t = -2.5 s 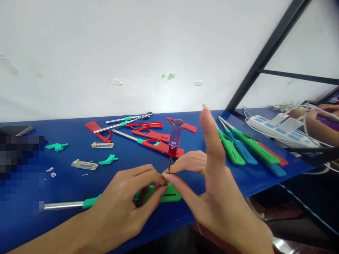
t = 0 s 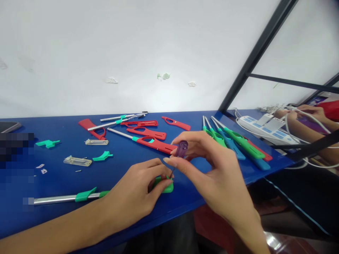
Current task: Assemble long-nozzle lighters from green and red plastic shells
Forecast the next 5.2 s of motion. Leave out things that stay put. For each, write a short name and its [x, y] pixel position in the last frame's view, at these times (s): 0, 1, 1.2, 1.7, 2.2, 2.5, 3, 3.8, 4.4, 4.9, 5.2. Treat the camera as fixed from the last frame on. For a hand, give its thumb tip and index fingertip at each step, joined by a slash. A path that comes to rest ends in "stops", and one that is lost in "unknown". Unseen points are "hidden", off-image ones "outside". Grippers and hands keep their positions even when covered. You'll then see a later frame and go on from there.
purple-handled screwdriver: [180, 153] [178, 158] [177, 159] [175, 161] [182, 159] [180, 160] [176, 162] [175, 165] [180, 162] [184, 160] [178, 171]
right hand: [168, 158]/[171, 144] [165, 157]/[170, 158] [171, 155]/[165, 150] [175, 154]/[163, 148] [169, 162]/[169, 158] [167, 162]/[167, 162] [179, 151]/[162, 141] [176, 161]/[167, 153] [175, 159]/[174, 163] [171, 157]/[173, 159] [174, 167]/[167, 169]

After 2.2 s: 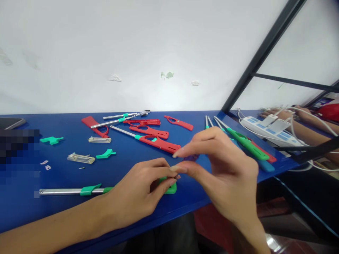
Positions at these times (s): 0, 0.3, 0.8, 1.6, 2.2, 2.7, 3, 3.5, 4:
purple-handled screwdriver: [190, 158] [187, 159] [183, 161] [182, 164] [187, 162] [191, 160] [186, 170] [183, 165] [187, 161]
right hand: [176, 161]/[176, 157] [174, 161]/[175, 161] [186, 150]/[169, 139] [182, 160]/[174, 152] [181, 158]/[181, 162] [177, 156]/[179, 158] [180, 166]/[175, 168] [181, 157]/[171, 153] [173, 162]/[169, 159]

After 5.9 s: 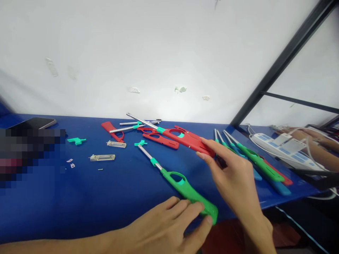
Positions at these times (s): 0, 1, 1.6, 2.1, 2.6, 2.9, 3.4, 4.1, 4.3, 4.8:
purple-handled screwdriver: hidden hidden hidden [214, 173] [217, 168] [216, 168] [216, 168] [225, 171] [220, 168] [214, 166]
green long-nozzle lighter: [173, 181] [178, 164] stops
red long-nozzle lighter: [172, 134] [148, 194] [136, 195] [136, 195] [121, 199] [121, 198] [121, 198] [167, 185] stops
left hand: [200, 247]/[208, 220] [129, 160]/[135, 165] [108, 166]/[101, 169] [172, 175]/[176, 178] [179, 179]/[187, 182] [180, 180]/[189, 180] [182, 181]/[190, 183] [185, 179]/[195, 179] [185, 178]/[196, 175] [183, 179]/[190, 181]
right hand: [202, 151]/[200, 140] [190, 180]/[188, 170] [205, 163]/[195, 156] [206, 152]/[199, 156] [216, 149]/[210, 153] [219, 147]/[212, 153] [215, 148]/[209, 154] [222, 159]/[213, 166] [221, 154]/[206, 161] [215, 152]/[199, 155]

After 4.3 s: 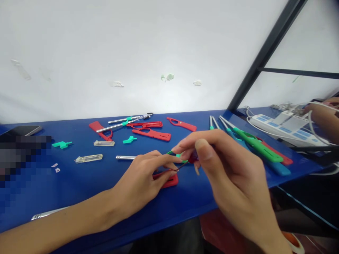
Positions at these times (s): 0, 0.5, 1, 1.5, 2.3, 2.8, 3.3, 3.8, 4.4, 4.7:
purple-handled screwdriver: [192, 158] [189, 157] [185, 159] [180, 156] [182, 150] [182, 163] [183, 158] [176, 159] [181, 163] [182, 163]
red long-nozzle lighter: [162, 179] [162, 179] [162, 179] [166, 183] stops
left hand: [173, 170]/[184, 167] [172, 172]/[179, 173] [173, 171]/[182, 173] [175, 169]/[181, 177] [174, 170]/[181, 181] [174, 172]/[181, 184] [174, 171]/[179, 183] [173, 169]/[177, 180] [174, 170]/[184, 179] [176, 171]/[178, 176]
right hand: [192, 142]/[179, 152] [190, 141]/[175, 146] [185, 142]/[167, 140] [181, 148]/[164, 140] [176, 148]/[170, 143] [176, 151]/[170, 140] [170, 162]/[170, 130] [172, 160]/[171, 133] [183, 147]/[175, 141] [180, 146]/[172, 147]

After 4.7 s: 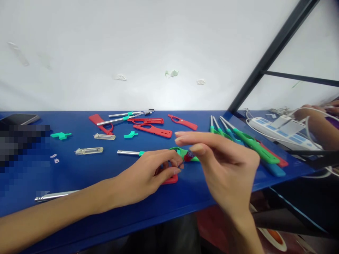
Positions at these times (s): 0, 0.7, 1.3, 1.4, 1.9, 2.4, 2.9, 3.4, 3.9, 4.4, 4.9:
purple-handled screwdriver: [188, 157] [181, 151] [183, 153] [183, 157] [181, 157] [180, 157] [185, 155] [190, 152] [193, 150] [187, 149] [194, 151]
left hand: [177, 167]/[179, 172] [176, 164]/[176, 174] [177, 166]/[178, 176] [177, 167]/[180, 177] [178, 167]/[180, 180] [176, 167]/[180, 180] [181, 171]/[180, 181] [179, 169]/[182, 177] [178, 168]/[181, 177] [175, 167]/[180, 178] [173, 166]/[182, 172]
right hand: [186, 140]/[179, 141] [191, 140]/[180, 135] [189, 149]/[175, 147] [191, 151]/[177, 147] [189, 142]/[173, 142] [182, 146]/[168, 142] [174, 145]/[172, 155] [180, 146]/[180, 148] [177, 145]/[182, 151] [174, 150]/[174, 148] [195, 135]/[202, 134]

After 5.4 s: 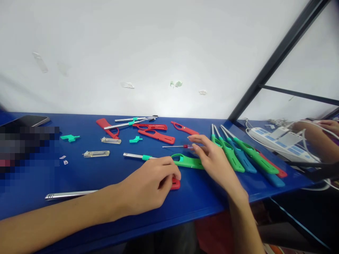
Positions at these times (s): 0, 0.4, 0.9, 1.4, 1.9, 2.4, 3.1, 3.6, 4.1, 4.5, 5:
green long-nozzle lighter: [172, 159] [172, 159] [172, 159] [172, 159] [172, 159] [172, 159] [172, 159] [172, 159] [169, 160] [169, 166] [171, 160]
red long-nozzle lighter: [172, 184] [159, 170] [157, 173] [177, 128] [162, 131] [157, 133] [159, 134] [159, 133] [213, 143] [233, 146] [241, 149]
left hand: [169, 173]/[177, 185] [162, 188]/[165, 178] [138, 174]/[149, 170] [160, 153]/[180, 141] [156, 165]/[170, 146] [158, 169]/[173, 145] [159, 172]/[173, 146] [159, 172]/[173, 147] [157, 168]/[173, 154] [157, 164]/[168, 166] [151, 157]/[170, 155]
right hand: [189, 143]/[189, 139] [186, 149]/[179, 149] [151, 195]/[147, 171] [176, 151]/[177, 127] [169, 148]/[167, 131] [165, 153]/[166, 134] [166, 153]/[166, 136] [167, 154]/[164, 141] unknown

